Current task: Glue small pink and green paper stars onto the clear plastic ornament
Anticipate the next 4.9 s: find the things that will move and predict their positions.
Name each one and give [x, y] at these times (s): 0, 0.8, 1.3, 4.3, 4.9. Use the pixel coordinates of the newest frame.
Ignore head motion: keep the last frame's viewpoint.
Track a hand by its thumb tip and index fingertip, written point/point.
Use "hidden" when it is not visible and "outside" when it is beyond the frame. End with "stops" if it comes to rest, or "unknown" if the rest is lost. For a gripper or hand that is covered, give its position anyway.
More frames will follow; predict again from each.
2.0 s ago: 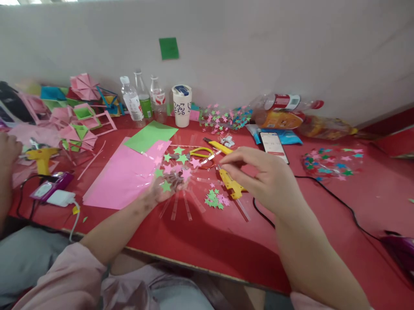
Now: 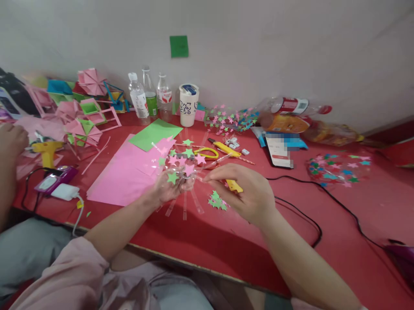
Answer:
right hand: [211, 181]/[209, 182] [214, 180]/[206, 177] [210, 184]/[204, 186] [201, 177]/[201, 177] [214, 167]/[210, 166]

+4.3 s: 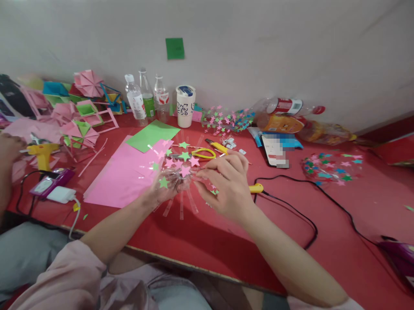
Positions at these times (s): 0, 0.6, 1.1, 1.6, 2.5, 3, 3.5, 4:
left hand: [176, 170]/[171, 175] [176, 167]/[175, 167] [177, 169]/[176, 169] unknown
right hand: [197, 177]/[198, 178] [211, 167]/[207, 167] [229, 156]/[225, 157] [233, 156]/[229, 159] [202, 183]/[199, 186] [197, 186]/[191, 183] [196, 184]/[190, 186] [193, 187]/[185, 185]

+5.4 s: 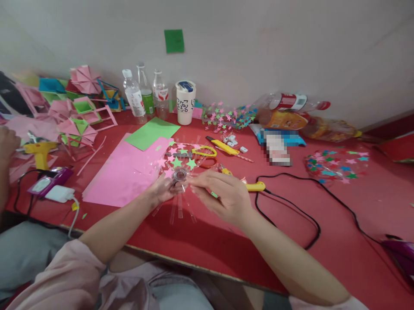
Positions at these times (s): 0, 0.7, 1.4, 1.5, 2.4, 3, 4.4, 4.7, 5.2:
right hand: [195, 187]/[187, 182] [196, 185]/[186, 180] [193, 190]/[188, 193] [193, 190]/[187, 193] [197, 183]/[198, 179] [195, 180]/[196, 180] [199, 175]/[207, 184] [211, 173]/[217, 181] [215, 167]/[214, 169]

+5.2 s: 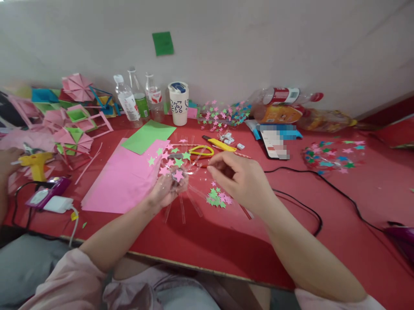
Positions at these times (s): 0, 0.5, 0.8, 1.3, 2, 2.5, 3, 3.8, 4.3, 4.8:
clear plastic ornament with stars: [177, 173] [179, 171] [181, 170] [180, 165] [180, 162] [178, 175] [181, 176] stops
right hand: [211, 166]/[210, 169] [208, 169]/[206, 165] [203, 175]/[205, 169] [209, 176]/[199, 172] [202, 160]/[199, 160] [198, 170]/[193, 170] [202, 170]/[199, 167] [222, 186]/[220, 189] [209, 196]/[209, 195] [214, 191]/[214, 194]

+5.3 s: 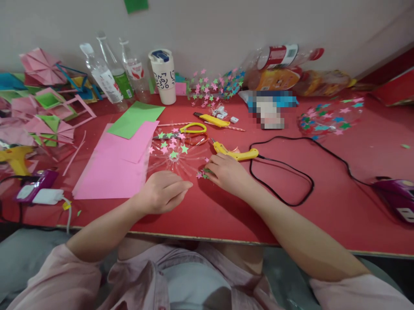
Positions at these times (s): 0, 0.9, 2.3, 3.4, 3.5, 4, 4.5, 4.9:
yellow hot glue gun: [232, 154] [232, 154] [227, 154] [227, 177] stops
small green paper star: hidden [212, 172] [190, 165] [179, 156] stops
left hand: [183, 188]/[191, 187] [212, 178]/[216, 182] [183, 166]/[187, 170] [176, 159]/[178, 162] stops
right hand: [205, 171]/[207, 171] [219, 170]/[215, 173] [239, 156]/[229, 150] [212, 184]/[222, 184] stops

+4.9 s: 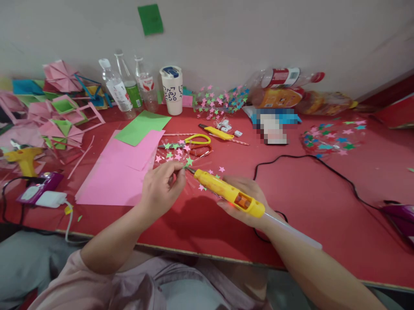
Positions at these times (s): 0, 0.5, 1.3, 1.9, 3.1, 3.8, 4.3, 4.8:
yellow hot glue gun: [229, 192] [240, 163] [240, 171] stops
small green paper star: [185, 168] [188, 167] [191, 180] [165, 164] [176, 178] [178, 177] [176, 176] [175, 175]
left hand: [181, 170]/[183, 174] [183, 170]/[186, 175] [189, 180]/[186, 187] [162, 169]/[164, 170] [171, 178]/[174, 173] [174, 180]/[177, 175] [173, 176]/[176, 175] [170, 175]/[174, 176]
right hand: [213, 198]/[225, 200] [234, 168]/[237, 169] [201, 183]/[199, 183] [197, 166]/[196, 171] [181, 177]/[180, 182] [182, 175]/[181, 181] [181, 175]/[181, 180] [179, 175]/[179, 178]

